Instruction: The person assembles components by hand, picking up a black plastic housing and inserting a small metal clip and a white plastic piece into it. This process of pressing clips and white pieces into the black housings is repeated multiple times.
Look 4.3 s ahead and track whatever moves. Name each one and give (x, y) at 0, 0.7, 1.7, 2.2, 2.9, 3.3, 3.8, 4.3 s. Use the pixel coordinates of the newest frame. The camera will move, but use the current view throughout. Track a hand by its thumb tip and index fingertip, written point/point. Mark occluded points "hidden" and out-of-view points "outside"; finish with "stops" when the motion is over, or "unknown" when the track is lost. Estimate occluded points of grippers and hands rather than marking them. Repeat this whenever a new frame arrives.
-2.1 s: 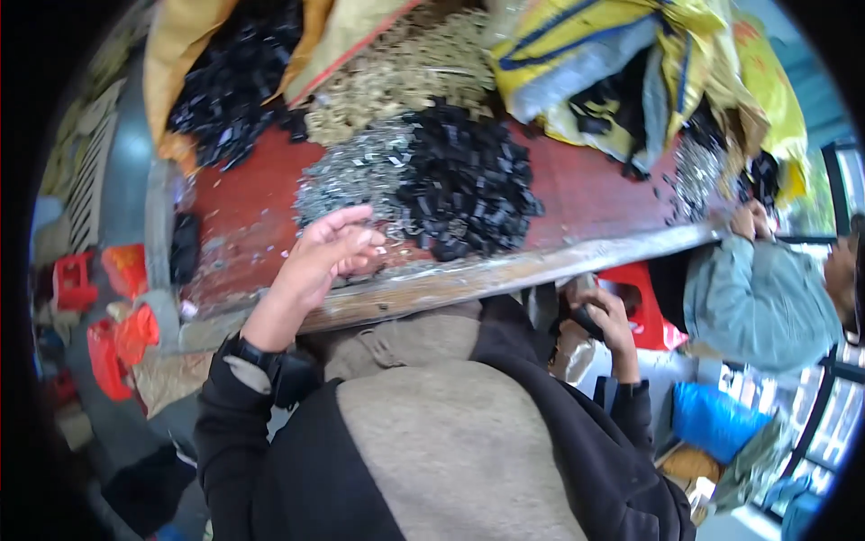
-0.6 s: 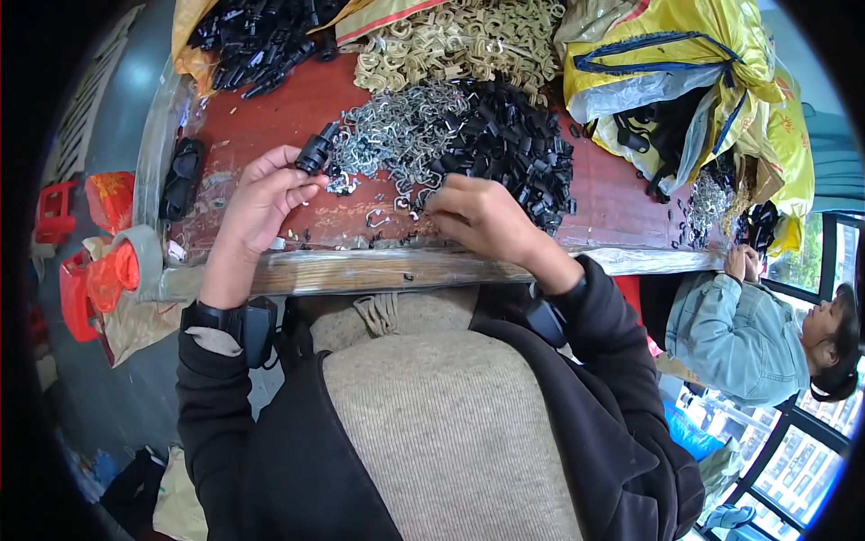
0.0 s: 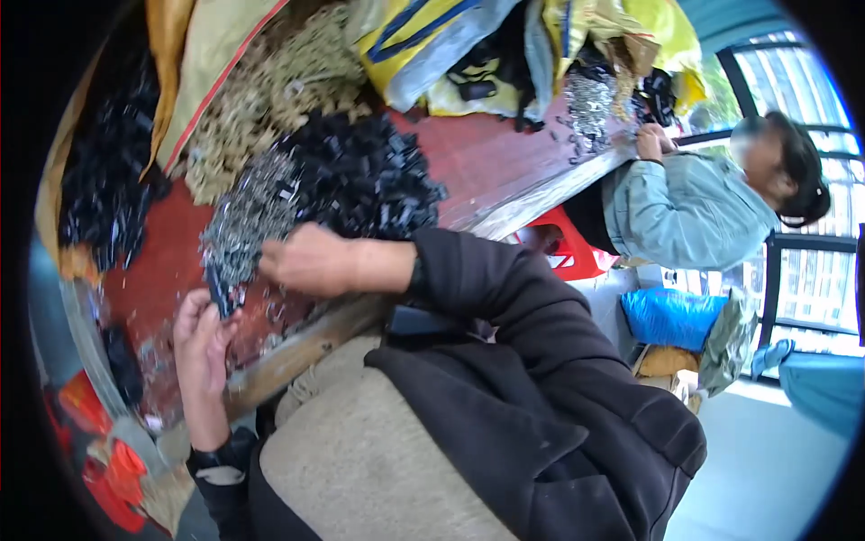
black plastic inner body with stem: (220, 291) (257, 296) (270, 288) (289, 279) (301, 274) (295, 304) (282, 271) (273, 274)
left hand: (211, 312)/(214, 296) (281, 288)/(275, 284) (261, 278)/(276, 263) (270, 281)/(295, 282) (293, 286)/(306, 273) (302, 306)/(309, 292) (272, 287)/(282, 274) (264, 290)/(274, 276)
right hand: (291, 281)/(283, 269) (282, 289)/(285, 296) (302, 291)/(301, 293) (311, 292)/(303, 288) (318, 289)/(314, 283) (321, 310)/(319, 300) (296, 214)/(292, 206) (303, 207)/(305, 205)

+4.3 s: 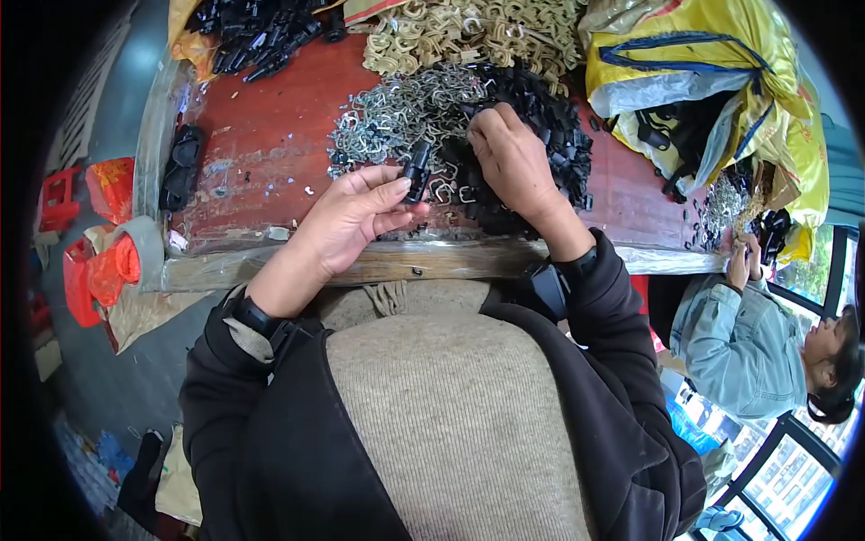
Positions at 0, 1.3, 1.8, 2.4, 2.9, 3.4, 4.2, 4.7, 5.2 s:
black plastic inner body with stem: (416, 172) (432, 156) (463, 180) (449, 177) (450, 184) (452, 175) (456, 176) (462, 186) (457, 175)
left hand: (400, 180)/(413, 175) (412, 159)/(425, 147) (434, 185)/(451, 175) (431, 185)/(446, 181) (432, 193)/(447, 190) (435, 191)/(450, 177) (435, 188)/(453, 181) (440, 192)/(455, 188) (441, 182)/(452, 181)
right hand: (476, 135)/(479, 134) (457, 164)/(463, 161) (465, 228)/(461, 196) (441, 227)/(441, 181) (457, 244)/(454, 202) (472, 203)/(483, 199) (490, 178)/(493, 181) (475, 194)/(481, 186) (474, 189)/(477, 180)

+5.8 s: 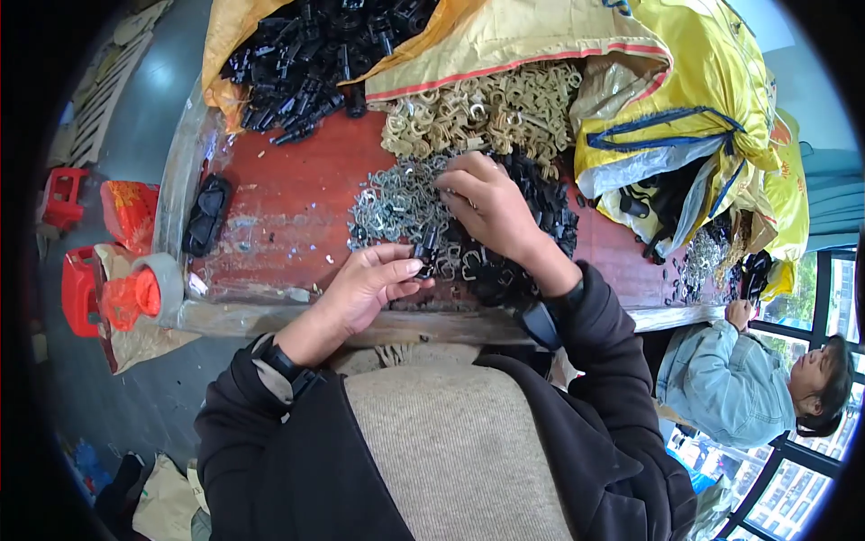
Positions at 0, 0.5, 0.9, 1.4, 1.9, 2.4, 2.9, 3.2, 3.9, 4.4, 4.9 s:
black plastic inner body with stem: (427, 249) (403, 231) (443, 246) (434, 245) (466, 280) (459, 287) (459, 275) (455, 276) (449, 248) (456, 266) (459, 254)
beige plastic piece: hidden hidden (481, 261) (481, 249) (505, 259) (468, 287) (459, 273) (450, 281) (445, 254) (454, 273) (458, 261)
small black plastic cap: hidden hidden hidden hidden hidden hidden hidden hidden (524, 226) (505, 252) (473, 255)
left hand: (413, 263)/(423, 255) (393, 243)/(403, 235) (425, 255)/(435, 242) (427, 253)/(438, 237) (450, 281)/(461, 274) (449, 283)/(457, 280) (450, 273)/(458, 273) (444, 280)/(453, 282) (438, 253)/(447, 253) (447, 272)/(454, 267) (451, 260)/(457, 255)
right hand: (451, 203)/(449, 190) (446, 165)/(455, 150) (474, 276)/(481, 257) (480, 271)/(476, 248) (512, 266)/(496, 244) (479, 286)/(469, 270) (466, 267)/(470, 258) (478, 278)/(486, 272) (525, 232)/(522, 230) (514, 255)/(505, 242) (475, 267)/(470, 241)

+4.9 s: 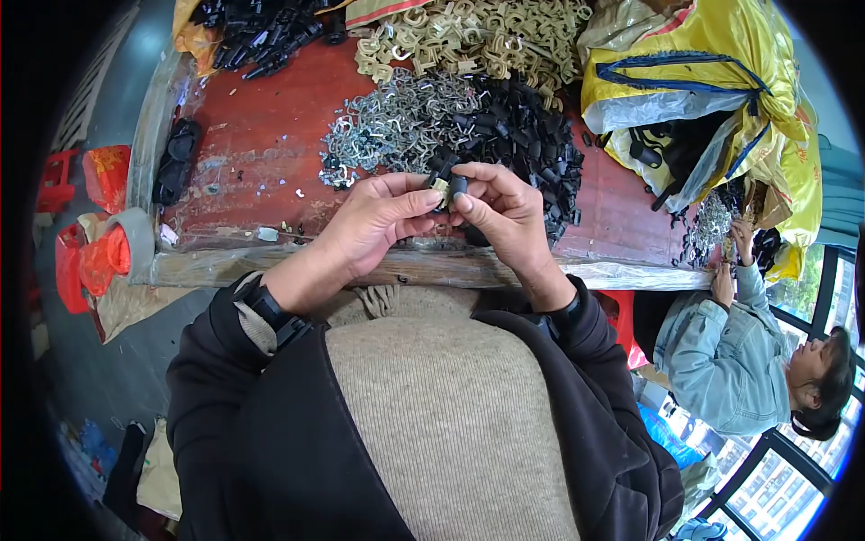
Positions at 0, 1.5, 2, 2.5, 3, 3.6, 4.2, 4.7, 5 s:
black plastic inner body with stem: (441, 185) (451, 204) (452, 241) (436, 206) (440, 213) (452, 225) hidden hidden hidden
beige plastic piece: (439, 193) hidden hidden (434, 212) (431, 216) (447, 222) (454, 227) hidden hidden
small black plastic cap: (458, 187) (460, 208) (446, 208) (432, 207) (431, 212) hidden hidden hidden hidden
black cylindrical housing: hidden hidden hidden hidden (646, 148) (501, 229) (493, 239) (479, 247) (476, 236)
left hand: (431, 191)/(439, 187) (441, 207)/(449, 203) (444, 233)/(451, 245) (428, 194)/(438, 203) (426, 214)/(436, 201) (445, 219)/(451, 206) (460, 230)/(465, 219) (452, 229)/(454, 205) (456, 223)/(456, 187)
right hand: (459, 201)/(455, 172) (450, 214)/(456, 191) (438, 263)/(457, 222) (639, 149)/(647, 148) (639, 156)/(661, 149) (510, 239)/(506, 207) (497, 244)/(503, 226) (486, 282)/(478, 212) (494, 288)/(435, 202)

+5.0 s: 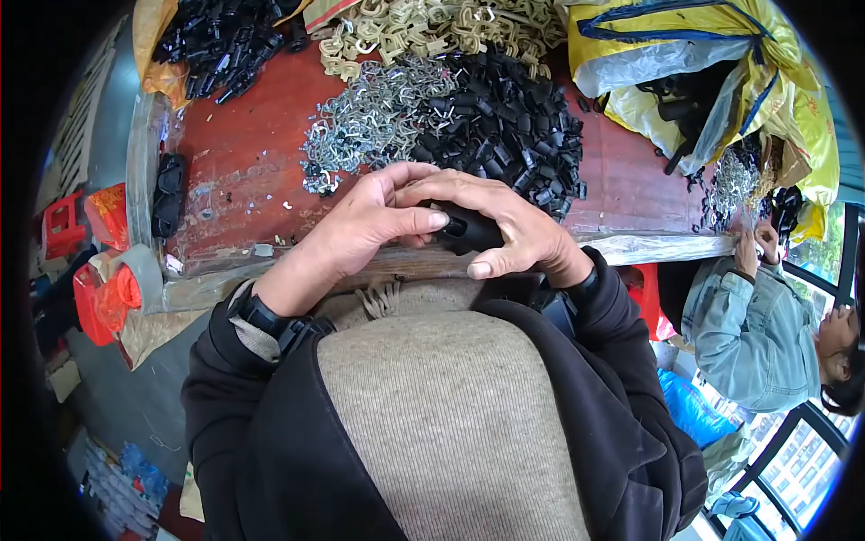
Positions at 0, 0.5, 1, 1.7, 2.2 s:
black cylindrical housing: (464, 227) (478, 246) (559, 278) (547, 244) (603, 301)
left hand: (442, 215)/(442, 176) (454, 247)/(460, 190) (422, 232)/(423, 190) (422, 202)/(423, 178) (424, 220)/(432, 193)
right hand: (482, 285)/(414, 197) (523, 269)/(443, 192) (618, 299)/(549, 212) (595, 259)/(531, 192) (620, 290)/(608, 269)

